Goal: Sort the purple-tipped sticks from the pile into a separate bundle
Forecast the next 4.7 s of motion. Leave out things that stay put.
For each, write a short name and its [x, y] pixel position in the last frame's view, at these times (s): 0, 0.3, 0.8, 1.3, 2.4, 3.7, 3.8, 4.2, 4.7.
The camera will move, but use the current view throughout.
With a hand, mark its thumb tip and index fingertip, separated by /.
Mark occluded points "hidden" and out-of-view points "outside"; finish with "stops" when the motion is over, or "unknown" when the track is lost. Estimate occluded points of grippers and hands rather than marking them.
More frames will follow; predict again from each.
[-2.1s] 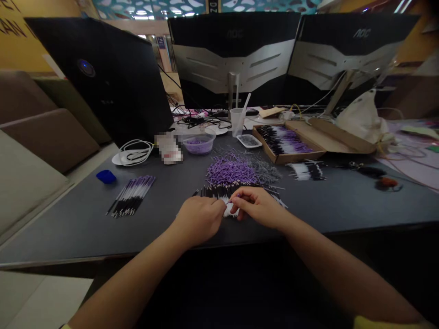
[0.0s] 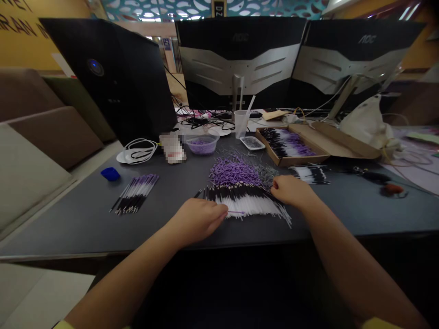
thin black-and-clear stick with purple tip: [233, 212] [227, 215] [222, 192] [224, 197] [236, 207] hidden hidden hidden hidden
thin black-and-clear stick: hidden hidden hidden hidden [188, 205] [188, 205] [188, 205] [188, 205] [194, 194]
left hand: [224, 214]/[222, 216] [223, 211]/[227, 208] [220, 202]/[229, 188] [225, 206]/[230, 189] [232, 216]/[236, 187] [136, 173]/[136, 172] unknown
right hand: [274, 188]/[276, 191] [273, 187]/[275, 189] [276, 184]/[275, 186] [263, 181]/[258, 181] [244, 203]/[238, 193] [251, 191]/[250, 195] [251, 192]/[249, 195] [251, 189]/[250, 193] [256, 178]/[256, 179]

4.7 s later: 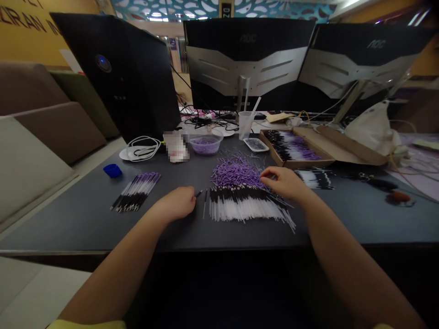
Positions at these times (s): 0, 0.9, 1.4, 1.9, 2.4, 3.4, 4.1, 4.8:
thin black-and-clear stick: [198, 194] [193, 197] [194, 190] [205, 187] [227, 195] [235, 208] [236, 215] [238, 218]
left hand: [195, 198]/[194, 202] [194, 199]/[191, 204] [191, 189]/[194, 186] [197, 187]/[202, 179] [220, 201]/[217, 202] [228, 214]/[226, 216] [234, 219]/[232, 224] [232, 221]/[227, 225]
right hand: [261, 180]/[261, 181] [260, 174]/[257, 173] [267, 182]/[261, 179] [262, 182]/[263, 186] [254, 194]/[247, 193] [251, 200]/[244, 203] [244, 210]/[241, 213] [245, 218]/[239, 224]

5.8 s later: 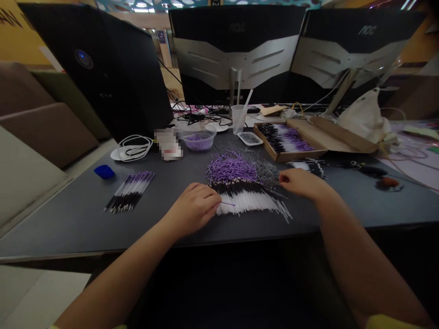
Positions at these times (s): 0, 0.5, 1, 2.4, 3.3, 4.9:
thin black-and-clear stick: [226, 203] [230, 203] [225, 191] [234, 190] [226, 187] hidden
left hand: [218, 204]/[221, 204] [218, 204]/[223, 201] [221, 204]/[229, 196] [220, 206]/[229, 195] [212, 192]/[213, 190] [132, 178]/[131, 173]
right hand: [284, 183]/[283, 186] [279, 175]/[273, 174] [261, 182]/[262, 181] [252, 184]/[250, 182] [251, 183]/[250, 183] [245, 189]/[246, 194]

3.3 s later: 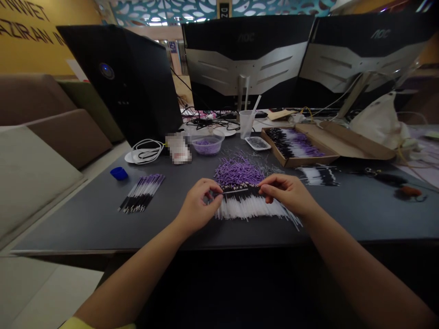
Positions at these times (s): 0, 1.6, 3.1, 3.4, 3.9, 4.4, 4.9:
thin black-and-clear stick: [200, 194] [200, 194] [200, 194] [205, 188] [212, 193] [226, 191] [236, 197]
left hand: [221, 196]/[222, 193] [144, 179]/[144, 174] [197, 196]/[201, 197] [204, 192]/[206, 196] [207, 191]/[210, 189] [218, 198]/[220, 199] [226, 205]/[232, 204]
right hand: [261, 187]/[260, 187] [254, 194]/[255, 198] [271, 185]/[269, 187] [269, 185]/[270, 188] [270, 179]/[269, 180] [260, 183]/[264, 181] [253, 189]/[256, 190]

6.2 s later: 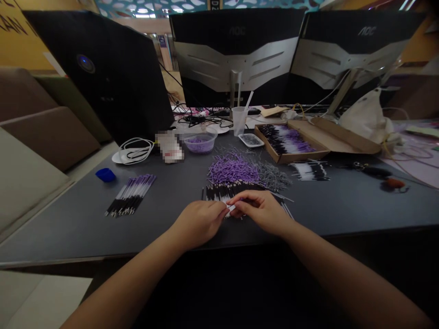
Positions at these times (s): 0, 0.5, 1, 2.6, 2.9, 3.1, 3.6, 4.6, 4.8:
thin black-and-clear stick: [228, 207] [228, 198] [230, 204] hidden hidden hidden hidden [212, 203] [213, 203]
left hand: [226, 211]/[224, 215] [220, 205]/[222, 202] [219, 207]/[220, 207] [219, 204]/[220, 204] [217, 205]/[218, 205] [217, 204]/[217, 205] [210, 192]/[214, 189] [219, 202]/[223, 196] [218, 203]/[223, 197]
right hand: [233, 204]/[229, 204] [246, 194]/[241, 193] [273, 184]/[269, 185] unknown

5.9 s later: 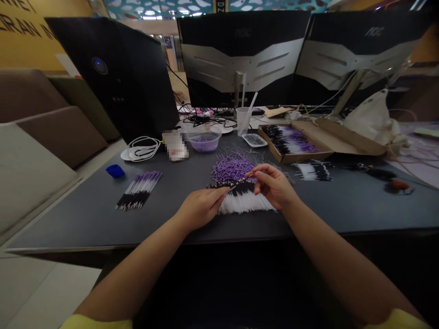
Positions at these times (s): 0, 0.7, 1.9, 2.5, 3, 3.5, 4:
thin black-and-clear stick: [235, 186] [231, 190] [144, 158] hidden hidden hidden hidden
thin black-and-clear stick: hidden hidden hidden hidden [209, 199] [200, 189] [197, 192]
left hand: [223, 198]/[230, 189] [223, 196]/[227, 193] [151, 163]/[151, 160] [146, 170]/[141, 170] [206, 199]/[212, 198] [201, 193]/[196, 197] [192, 195]/[190, 196]
right hand: [255, 173]/[256, 172] [251, 177]/[250, 177] [246, 183]/[248, 187] [256, 171]/[256, 176] [265, 178]/[263, 179] [256, 174]/[255, 173] [256, 173]/[255, 174]

